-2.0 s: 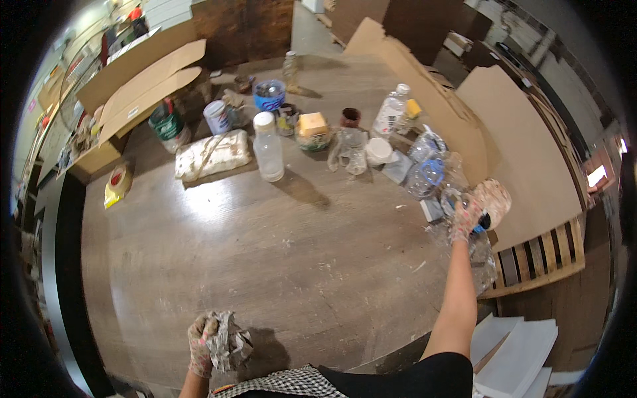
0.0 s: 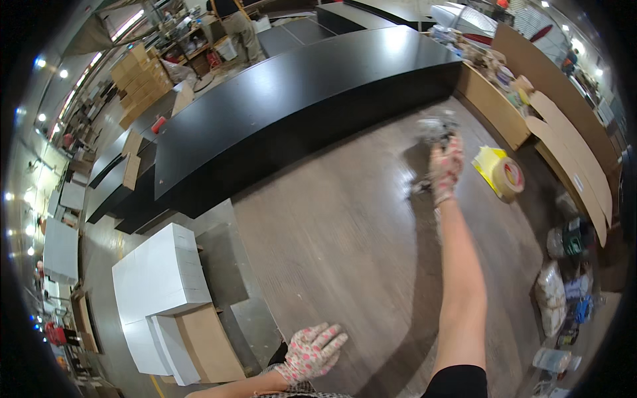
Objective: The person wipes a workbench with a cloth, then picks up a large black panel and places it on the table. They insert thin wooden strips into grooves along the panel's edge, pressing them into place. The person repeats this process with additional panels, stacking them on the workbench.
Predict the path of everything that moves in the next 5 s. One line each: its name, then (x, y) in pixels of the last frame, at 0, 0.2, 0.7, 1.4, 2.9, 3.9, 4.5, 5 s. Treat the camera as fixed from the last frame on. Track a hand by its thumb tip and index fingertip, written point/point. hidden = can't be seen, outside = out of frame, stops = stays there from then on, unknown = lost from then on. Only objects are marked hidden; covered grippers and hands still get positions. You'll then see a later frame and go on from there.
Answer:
grey crumpled cloth: (438, 134) (428, 132) (258, 271) (328, 350) hidden hidden hidden hidden
left hand: (334, 353)/(345, 336) (337, 352)/(346, 337) (339, 351)/(346, 338) outside (337, 361)/(355, 355) (346, 377)/(362, 379) (228, 334)/(234, 329) (168, 266)/(171, 262)
right hand: (408, 159)/(406, 151) (404, 141)/(412, 131) (285, 252)/(279, 238) (329, 382)/(335, 372) outside unknown

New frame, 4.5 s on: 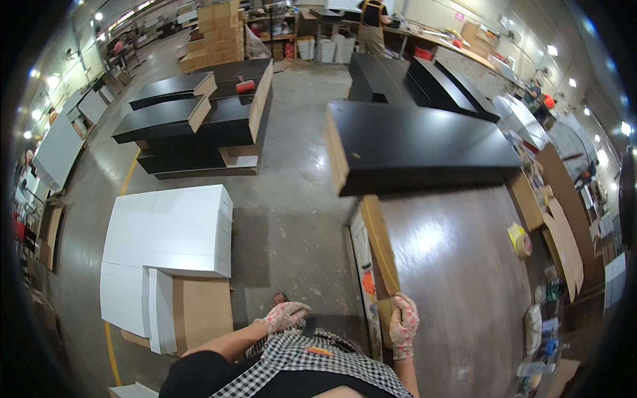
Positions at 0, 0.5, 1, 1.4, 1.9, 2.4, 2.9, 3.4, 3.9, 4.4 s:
left hand: (304, 312)/(308, 308) (249, 226)/(253, 223) (233, 190)/(236, 194) (237, 158)/(237, 163) (227, 156)/(227, 161) (237, 132)/(237, 135) (223, 141)/(222, 148) (204, 149)/(204, 154) (194, 140)/(194, 148) (182, 133)/(184, 145)
right hand: (398, 308)/(399, 300) (304, 234)/(300, 229) (307, 198)/(306, 198) (302, 191)/(304, 194) (291, 186)/(294, 193) (297, 156)/(295, 163) (297, 162)/(298, 169) (292, 156)/(293, 162) (286, 132)/(287, 136) (204, 103)/(210, 103)

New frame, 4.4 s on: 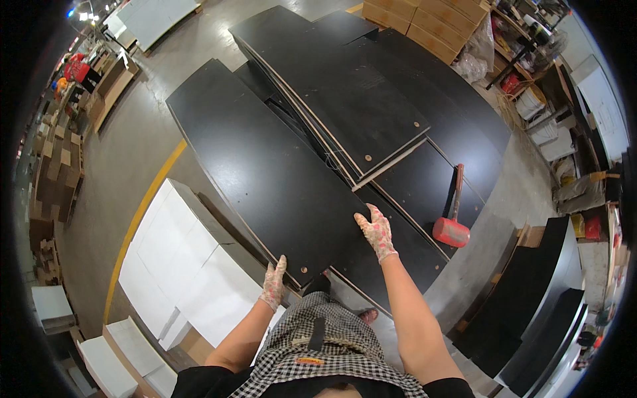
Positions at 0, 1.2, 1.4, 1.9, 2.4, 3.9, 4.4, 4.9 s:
stack of long black panels: (264, 174) (306, 238) (304, 235) (284, 221) (302, 225) (377, 390) outside outside
left hand: (281, 256)/(280, 257) (370, 325)/(364, 328) (289, 275)/(296, 271) (178, 168)/(183, 156) (184, 147)/(188, 153) (519, 249)/(502, 239) (493, 333)/(479, 320) (449, 353)/(436, 336)
right hand: (357, 216)/(370, 206) (434, 263)/(430, 265) (437, 264)/(425, 262) (447, 280)/(436, 281) (446, 280)/(431, 284) outside outside outside

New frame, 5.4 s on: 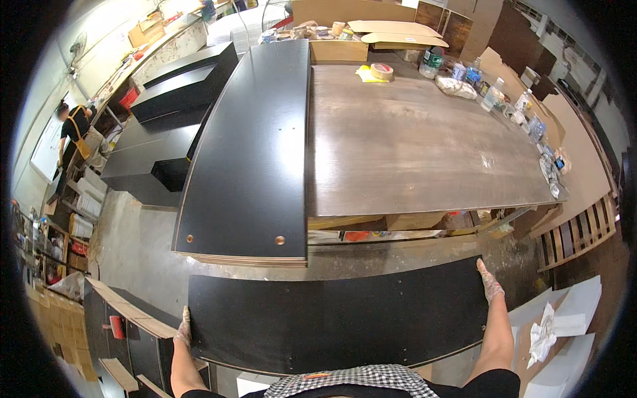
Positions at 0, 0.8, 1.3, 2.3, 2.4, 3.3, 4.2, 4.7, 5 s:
stack of long black panels: (336, 320) (438, 316) (487, 292) (504, 172) (501, 161) (463, 177) (512, 167) (497, 181) (497, 183)
left hand: (184, 307)/(200, 313) (255, 358)/(265, 356) (315, 344)/(309, 337) (280, 240)/(280, 225) (279, 224)/(283, 211) (298, 192)/(294, 185) (355, 145)/(371, 132) (347, 159)/(370, 163) (362, 164)/(354, 171)
right hand: (478, 260)/(476, 268) (520, 229)/(519, 237) (559, 222)/(546, 229) (563, 140)/(554, 141) (563, 140)/(554, 140) (556, 156)/(546, 157) (563, 173)/(553, 172) (558, 168)/(549, 167) (558, 161)/(549, 162)

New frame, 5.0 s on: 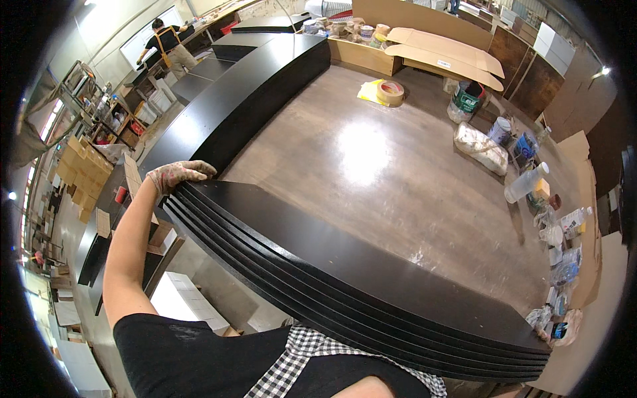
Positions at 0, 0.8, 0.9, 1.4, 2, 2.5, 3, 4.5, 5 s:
stack of long black panels: (338, 289) (356, 311) (356, 315) (371, 312) (354, 306) (338, 287) (334, 292) (393, 286) (384, 310)
left hand: (201, 175)/(209, 177) (188, 206)/(202, 198) (187, 213)/(200, 203) (182, 232)/(194, 230) (196, 242)/(202, 235) (203, 242)/(208, 241) (205, 233)/(210, 229) (265, 384)/(274, 375) outside
right hand: (542, 337)/(533, 325) (535, 363)/(530, 357) (531, 366)/(526, 360) (497, 381)/(496, 375) (503, 374)/(506, 362) (416, 246)/(421, 242) (385, 256)/(397, 261) (437, 322)/(446, 300) (422, 282)/(434, 257)

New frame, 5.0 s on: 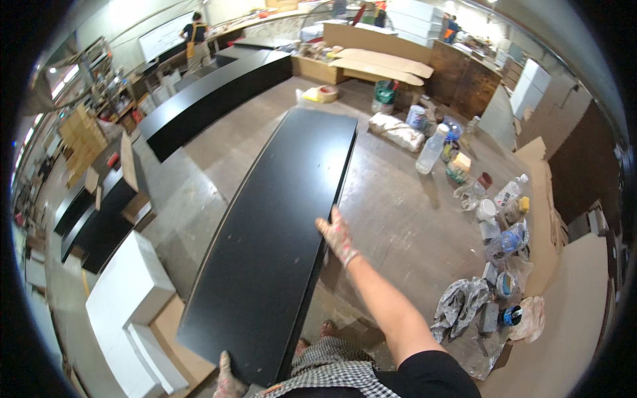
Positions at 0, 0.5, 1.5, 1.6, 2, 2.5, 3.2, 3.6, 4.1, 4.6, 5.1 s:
stack of long black panels: (277, 234) (288, 241) (358, 240) (355, 233) (327, 203) (313, 190) (309, 206) (308, 210) (317, 208) (329, 223) (306, 204)
left hand: (223, 353)/(245, 352) (257, 374)/(266, 367) (390, 340)/(382, 340) (357, 322)/(354, 327) (284, 216)/(277, 222) (291, 228)/(288, 226) (279, 235)/(278, 245) (266, 256)/(274, 241) (211, 185)/(213, 186) (217, 158)/(217, 162) (220, 153)/(218, 163)
right hand: (316, 220)/(334, 206) (387, 249)/(379, 245) (466, 275)/(471, 265) (472, 270)/(479, 261) (386, 182)/(397, 177) (357, 166)/(367, 174) (340, 174)/(348, 183) (335, 175)/(345, 186) (375, 179)/(380, 169) (463, 313)/(464, 320) (463, 299)/(472, 298)

